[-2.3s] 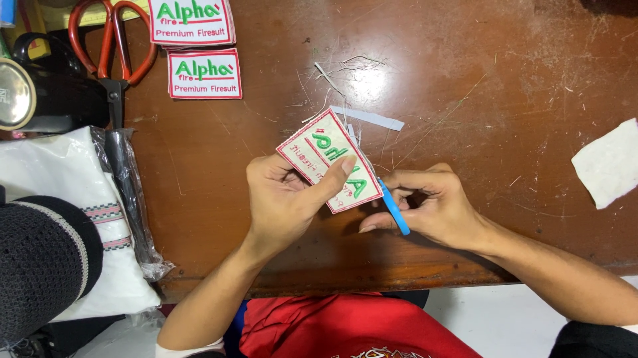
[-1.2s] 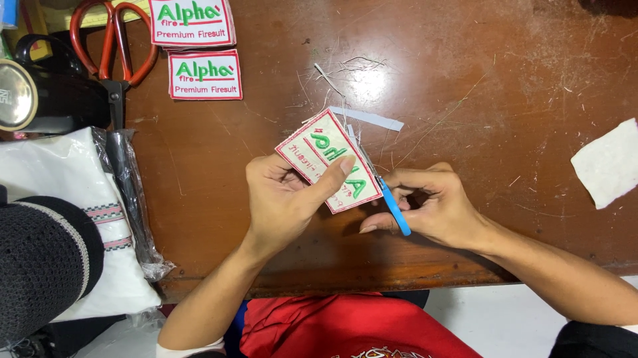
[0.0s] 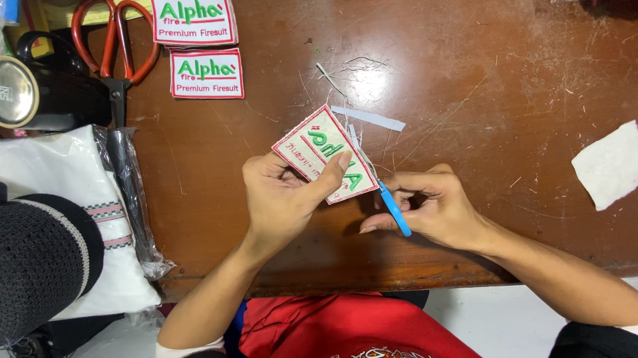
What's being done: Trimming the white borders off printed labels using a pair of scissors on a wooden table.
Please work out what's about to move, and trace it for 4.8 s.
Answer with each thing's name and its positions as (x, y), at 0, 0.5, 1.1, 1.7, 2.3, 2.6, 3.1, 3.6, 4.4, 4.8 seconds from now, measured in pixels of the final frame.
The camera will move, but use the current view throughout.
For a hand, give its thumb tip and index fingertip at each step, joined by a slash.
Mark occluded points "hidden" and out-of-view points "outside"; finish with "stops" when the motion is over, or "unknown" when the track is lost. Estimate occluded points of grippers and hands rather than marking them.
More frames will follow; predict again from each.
white Alpha label with red border: (325, 154) (326, 156) (325, 155) (328, 158) (330, 158) (332, 161) (332, 161) (328, 158) (338, 166) (338, 166)
small blue-handled scissors: (385, 192) (384, 194) (385, 195) (385, 192) (386, 193) (387, 191) (386, 191) (386, 190) (403, 173) (402, 172)
left hand: (346, 162)/(338, 147) (347, 164)/(341, 147) (346, 163)/(338, 146) (350, 165)/(342, 148) (350, 164)/(342, 149) (350, 167)/(344, 153) (352, 167)/(345, 152) (350, 166)/(344, 152) (324, 175)/(353, 154) (327, 174)/(352, 153)
right hand: (363, 226)/(376, 209) (362, 231)/(374, 208) (363, 231)/(375, 208) (362, 228)/(372, 208) (362, 229)/(372, 207) (363, 225)/(374, 206) (362, 225)/(375, 205) (362, 225)/(377, 206) (375, 207)/(389, 188) (374, 203)/(388, 187)

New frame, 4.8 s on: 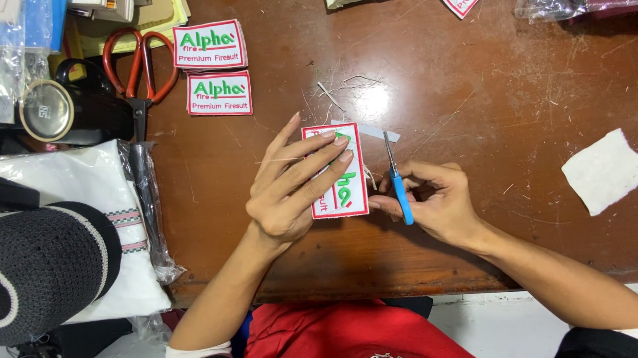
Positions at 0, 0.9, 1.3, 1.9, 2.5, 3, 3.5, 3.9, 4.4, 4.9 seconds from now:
small blue-handled scissors: (397, 178) (383, 197) stops
left hand: (324, 177)/(348, 159) (348, 165)/(338, 169) (352, 169)/(344, 167) (350, 170)/(342, 167) (350, 170)/(342, 168) (351, 170)/(343, 168) (350, 168)/(344, 165) (357, 170)/(349, 169) stops
right hand: (371, 207)/(384, 192) (359, 228)/(374, 211) (361, 230)/(374, 212) (358, 227)/(374, 214) (360, 227)/(376, 214) (360, 226)/(374, 214) (360, 228)/(373, 212) (361, 226)/(373, 211) (364, 221)/(375, 209) (359, 230)/(374, 211)

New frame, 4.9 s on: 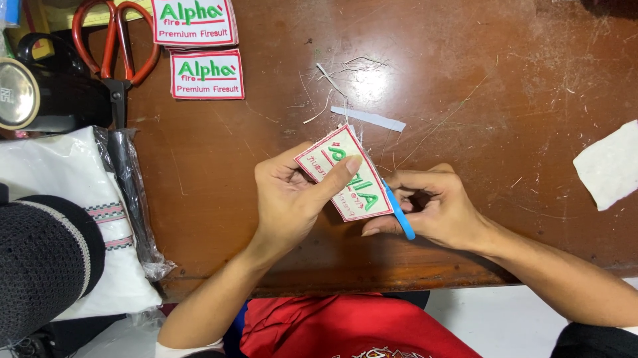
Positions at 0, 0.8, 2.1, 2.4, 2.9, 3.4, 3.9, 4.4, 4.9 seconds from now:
white Alpha label with red border: (345, 173) (341, 176) (344, 172) (335, 151) (330, 172) (362, 153) (371, 144) (356, 183) (368, 210)
small blue-handled scissors: (390, 194) (387, 191) (390, 188) (426, 151) (432, 152) (424, 157) (436, 155) (417, 170) (427, 152)
left hand: (358, 164)/(349, 162) (346, 157)/(340, 154) (346, 157)/(342, 157) (333, 141)/(332, 137) (369, 168)/(361, 163) (362, 162)/(352, 116) (309, 125)/(339, 136) (363, 183)/(361, 146) (382, 201)/(382, 184)
right hand: (361, 228)/(377, 207) (364, 220)/(381, 209) (371, 212)/(386, 204) (394, 166)/(399, 172) (399, 169)/(399, 161) (390, 178)/(395, 181) (397, 169)/(404, 174) (391, 190)/(408, 197) (392, 178)/(396, 171)

